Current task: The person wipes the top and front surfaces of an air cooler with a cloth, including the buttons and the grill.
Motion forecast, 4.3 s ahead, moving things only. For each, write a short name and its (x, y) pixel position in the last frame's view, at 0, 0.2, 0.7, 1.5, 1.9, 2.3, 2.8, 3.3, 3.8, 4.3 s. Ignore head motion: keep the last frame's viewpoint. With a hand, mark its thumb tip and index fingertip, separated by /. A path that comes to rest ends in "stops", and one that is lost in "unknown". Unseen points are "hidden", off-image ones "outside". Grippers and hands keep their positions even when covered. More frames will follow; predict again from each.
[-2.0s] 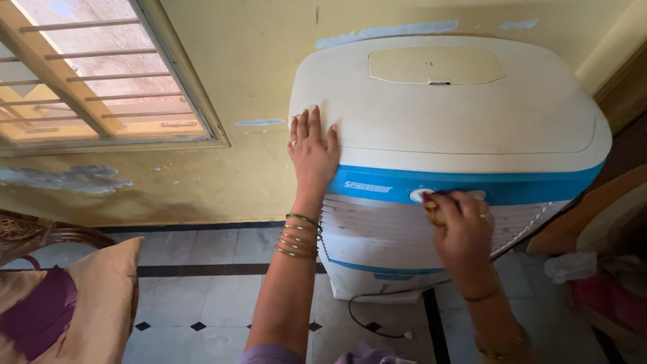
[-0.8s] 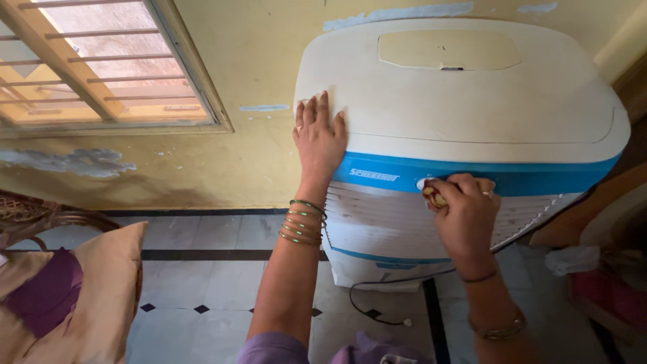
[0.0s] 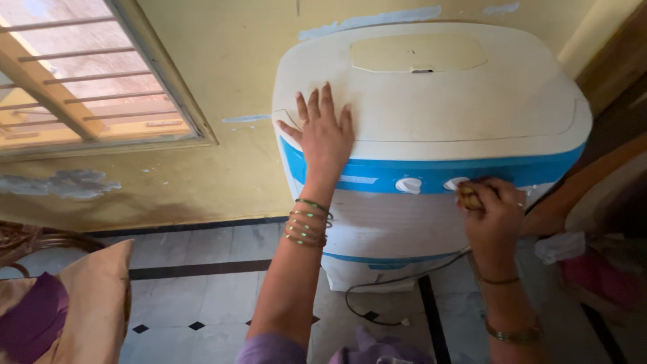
red and yellow cloth: (469, 196) (468, 197) (483, 200) (413, 197) (416, 198) (419, 197) (405, 160) (503, 159) (536, 146) (410, 156)
right hand: (467, 196)/(468, 184) (477, 200)/(471, 185) (478, 196)/(481, 189) (425, 209)/(417, 184) (430, 206)/(420, 184) (435, 203)/(418, 183) (413, 188)/(405, 156) (515, 179)/(504, 155) (524, 175)/(530, 147) (415, 175)/(399, 152)

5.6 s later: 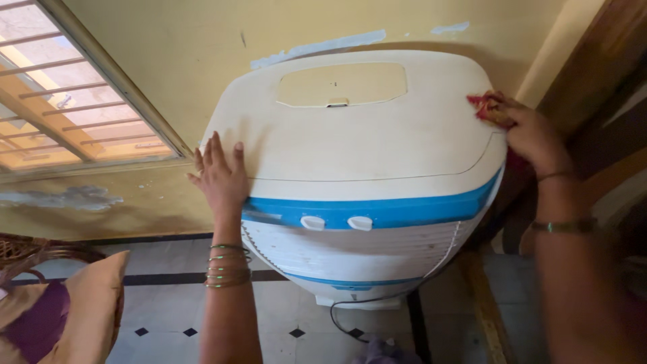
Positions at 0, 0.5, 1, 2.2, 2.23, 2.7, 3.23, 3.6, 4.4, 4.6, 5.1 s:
red and yellow cloth: (492, 110) (496, 152) (469, 161) (248, 168) (247, 167) (242, 129) (364, 148) (491, 99) (255, 101) (239, 126) (397, 159)
left hand: (240, 145)/(214, 133) (218, 147)/(203, 144) (219, 153)/(207, 149) (269, 214)/(231, 187) (270, 214)/(232, 187) (275, 210)/(231, 187) (264, 209)/(224, 187) (242, 189)/(216, 175) (239, 193)/(207, 182) (239, 194)/(202, 185) (245, 193)/(206, 186)
right hand: (491, 117)/(486, 100) (525, 179)/(492, 148) (476, 183)/(445, 161) (226, 194)/(217, 172) (224, 192)/(216, 171) (227, 146)/(214, 139) (359, 170)/(357, 143) (478, 98)/(480, 92) (227, 138)/(235, 111) (227, 164)/(224, 149) (397, 191)/(381, 161)

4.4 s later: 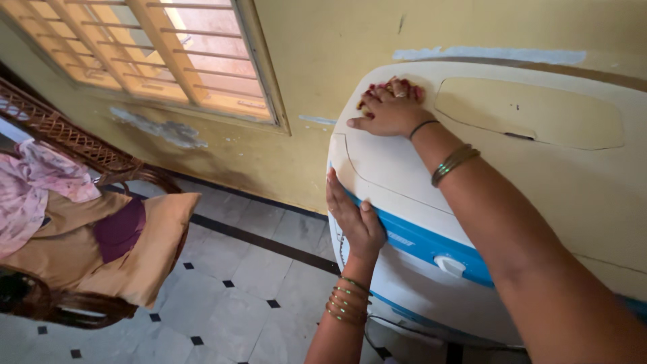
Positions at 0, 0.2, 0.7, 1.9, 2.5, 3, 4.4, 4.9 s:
red and yellow cloth: (394, 93) (372, 118) (605, 237) (402, 113) outside (608, 107) outside (454, 195)
left hand: (364, 200)/(331, 174) (364, 201)/(326, 177) (367, 200)/(328, 179) (369, 197)/(346, 174) (367, 202)/(348, 173) (365, 204)/(346, 177) (354, 198)/(332, 171) (352, 197)/(331, 169)
right hand: (351, 126)/(363, 97) (347, 157)/(344, 137) (583, 275)/(579, 230) (370, 154)/(366, 125) outside (564, 121)/(573, 93) outside (405, 253)/(414, 194)

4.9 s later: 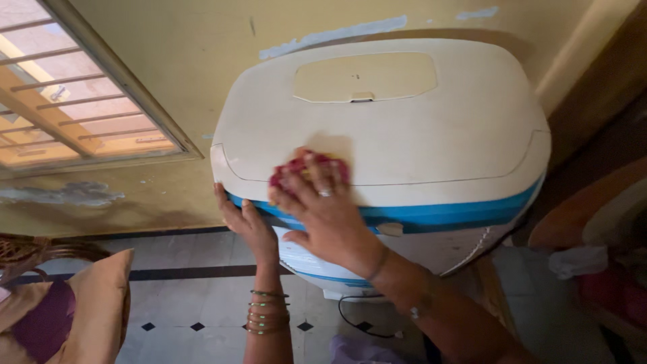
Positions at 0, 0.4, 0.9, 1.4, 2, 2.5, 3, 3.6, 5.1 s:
red and yellow cloth: (308, 174) (407, 196) (527, 187) (550, 172) (479, 203) (333, 195) (243, 167) (340, 194) (377, 244)
left hand: (245, 203)/(218, 186) (241, 205)/(216, 186) (240, 206)/(216, 187) (243, 206)/(215, 189) (245, 212)/(218, 189) (263, 235)/(228, 198) (258, 286)/(242, 247) (265, 284)/(248, 256) (261, 168)/(233, 145)
right hand: (287, 236)/(273, 185) (404, 223)/(382, 219) (541, 205)/(525, 202) (562, 195)/(550, 176) (478, 225)/(460, 211) (327, 220)/(317, 209) (214, 186)/(220, 177) (343, 209)/(330, 203) (371, 241)/(361, 227)

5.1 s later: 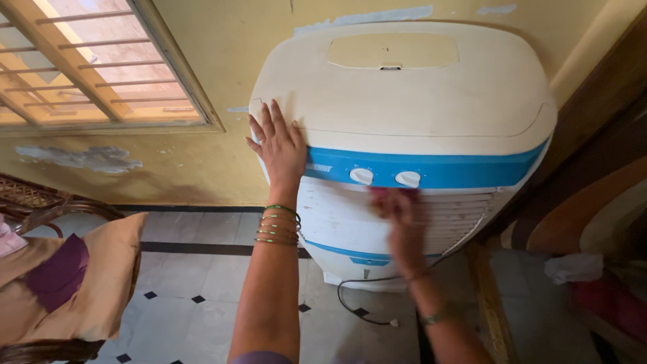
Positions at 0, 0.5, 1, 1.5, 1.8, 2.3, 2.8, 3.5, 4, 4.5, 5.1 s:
red and yellow cloth: (389, 201) (428, 202) (327, 188) (447, 200) (477, 207) (310, 184) (425, 203) (414, 203) (450, 202) (478, 203) (477, 204)
right hand: (384, 199)/(376, 185) (424, 216)/(424, 195) (324, 196)/(322, 188) (437, 190)/(434, 193) (490, 196)/(495, 194) (302, 194)/(304, 174) (417, 206)/(416, 200) (414, 214)/(415, 192) (454, 215)/(459, 188) (488, 213)/(489, 193) (483, 215)/(493, 190)

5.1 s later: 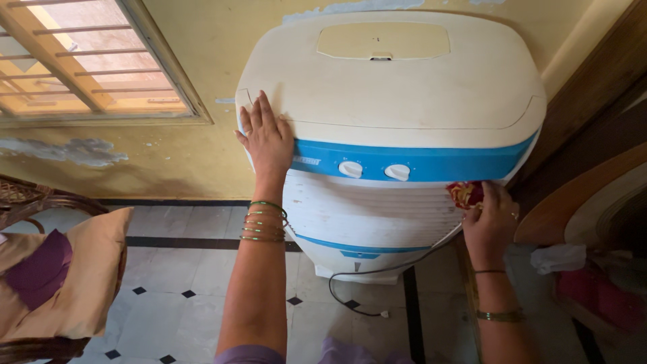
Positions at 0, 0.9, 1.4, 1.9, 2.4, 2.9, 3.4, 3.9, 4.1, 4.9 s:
red and yellow cloth: (469, 195) (464, 193) (464, 192) (467, 195) (446, 199) (442, 192) (469, 191) (442, 196) (469, 196) (405, 201)
left hand: (281, 119)/(260, 92) (281, 117)/(268, 95) (281, 118)/(270, 94) (281, 118)/(271, 96) stops
right hand: (476, 205)/(486, 180) (477, 204)/(473, 180) (475, 207)/(471, 180) (476, 201)/(478, 180) (446, 198)/(452, 182) (452, 197)/(451, 182) (480, 195)/(480, 181) (440, 208)/(438, 189) (467, 201)/(474, 189) (408, 201)/(415, 189)

